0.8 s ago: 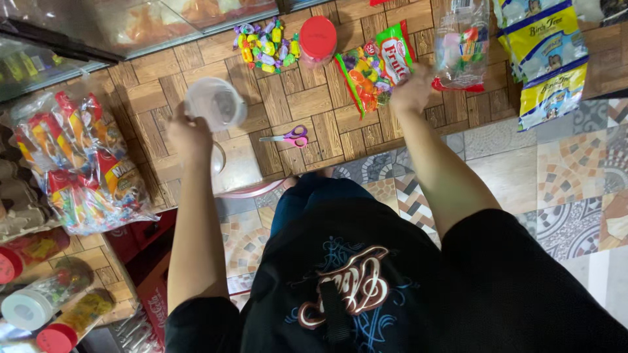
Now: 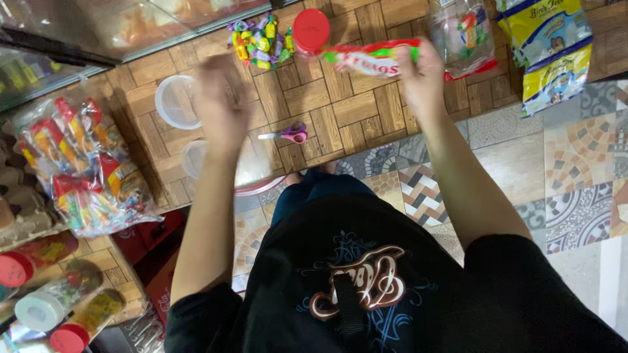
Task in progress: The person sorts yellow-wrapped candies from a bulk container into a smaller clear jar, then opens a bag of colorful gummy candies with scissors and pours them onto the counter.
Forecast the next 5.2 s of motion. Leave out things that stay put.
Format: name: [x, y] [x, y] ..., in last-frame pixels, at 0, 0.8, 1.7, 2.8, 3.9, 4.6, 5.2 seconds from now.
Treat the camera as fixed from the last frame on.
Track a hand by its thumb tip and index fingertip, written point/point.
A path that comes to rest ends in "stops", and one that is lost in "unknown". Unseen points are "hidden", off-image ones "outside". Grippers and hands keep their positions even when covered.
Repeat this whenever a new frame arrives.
Frutos candy bag: [373, 60] [213, 123] [165, 124] [164, 121] [216, 114] [239, 115] [245, 116]
pink and purple scissors: [286, 134] [289, 126] [208, 92] [221, 88] [244, 96] [267, 102] [268, 106]
left hand: [248, 85]/[232, 62] [201, 124]/[196, 121] [148, 112]/[143, 109] [150, 110]/[146, 109] [214, 104]/[213, 100] [239, 109]/[241, 103] [252, 109]/[254, 103]
right hand: [400, 48]/[398, 50] [303, 126]/[304, 116] [241, 113]/[244, 61] [257, 100]/[259, 69] [271, 108]/[273, 77] [286, 114]/[288, 92] [282, 117]/[286, 96]

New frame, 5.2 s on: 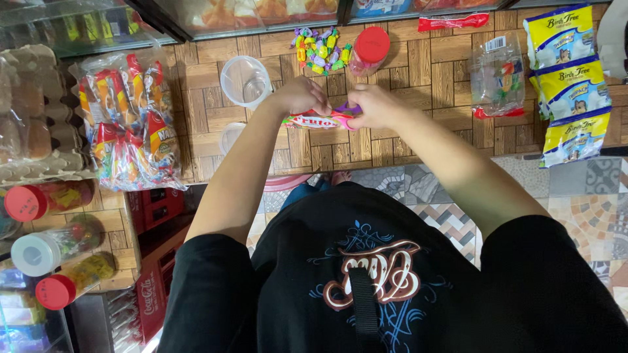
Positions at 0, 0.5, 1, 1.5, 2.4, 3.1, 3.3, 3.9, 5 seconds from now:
Frutos candy bag: [316, 121] [321, 117] [312, 113] [308, 115] [306, 118] [306, 118] [306, 118] [307, 115] [332, 112]
pink and purple scissors: [341, 115] [340, 114] [336, 107] [331, 110] [325, 107] [320, 108] [319, 110] [320, 110] [339, 151]
thin red and green wrapper strip: hidden hidden hidden hidden hidden hidden hidden [314, 100] [464, 91]
left hand: [325, 116]/[326, 110] [315, 109]/[317, 90] [282, 99]/[286, 100] [280, 99]/[283, 102] [284, 102]/[285, 102] [291, 100]/[291, 102] [291, 102]/[292, 103] [291, 90]/[293, 92] [322, 99]/[328, 82]
right hand: [350, 128]/[356, 109] [344, 124]/[351, 103] [341, 122]/[348, 102] [337, 119]/[341, 99] [332, 120]/[336, 102] [326, 121]/[332, 102] [327, 122]/[333, 105] [323, 120]/[330, 102] [350, 160]/[345, 134]

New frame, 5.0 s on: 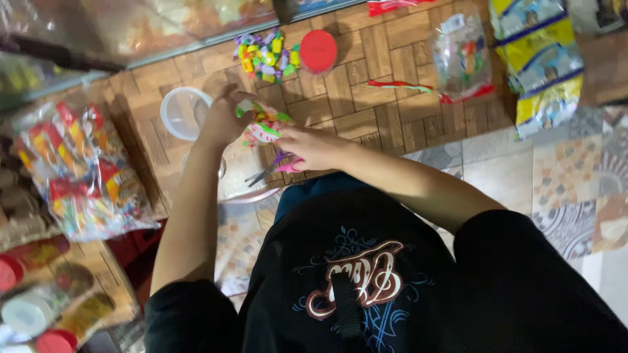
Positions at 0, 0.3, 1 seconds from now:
Frutos candy bag: [263, 125] [269, 117] [252, 95]
pink and purple scissors: [275, 167] [341, 100] [364, 91]
left hand: [248, 113]/[251, 94] [242, 126]/[245, 108] [243, 123]/[227, 100]
right hand: [288, 174]/[278, 147] [341, 112]/[351, 102] [311, 117]/[317, 120]

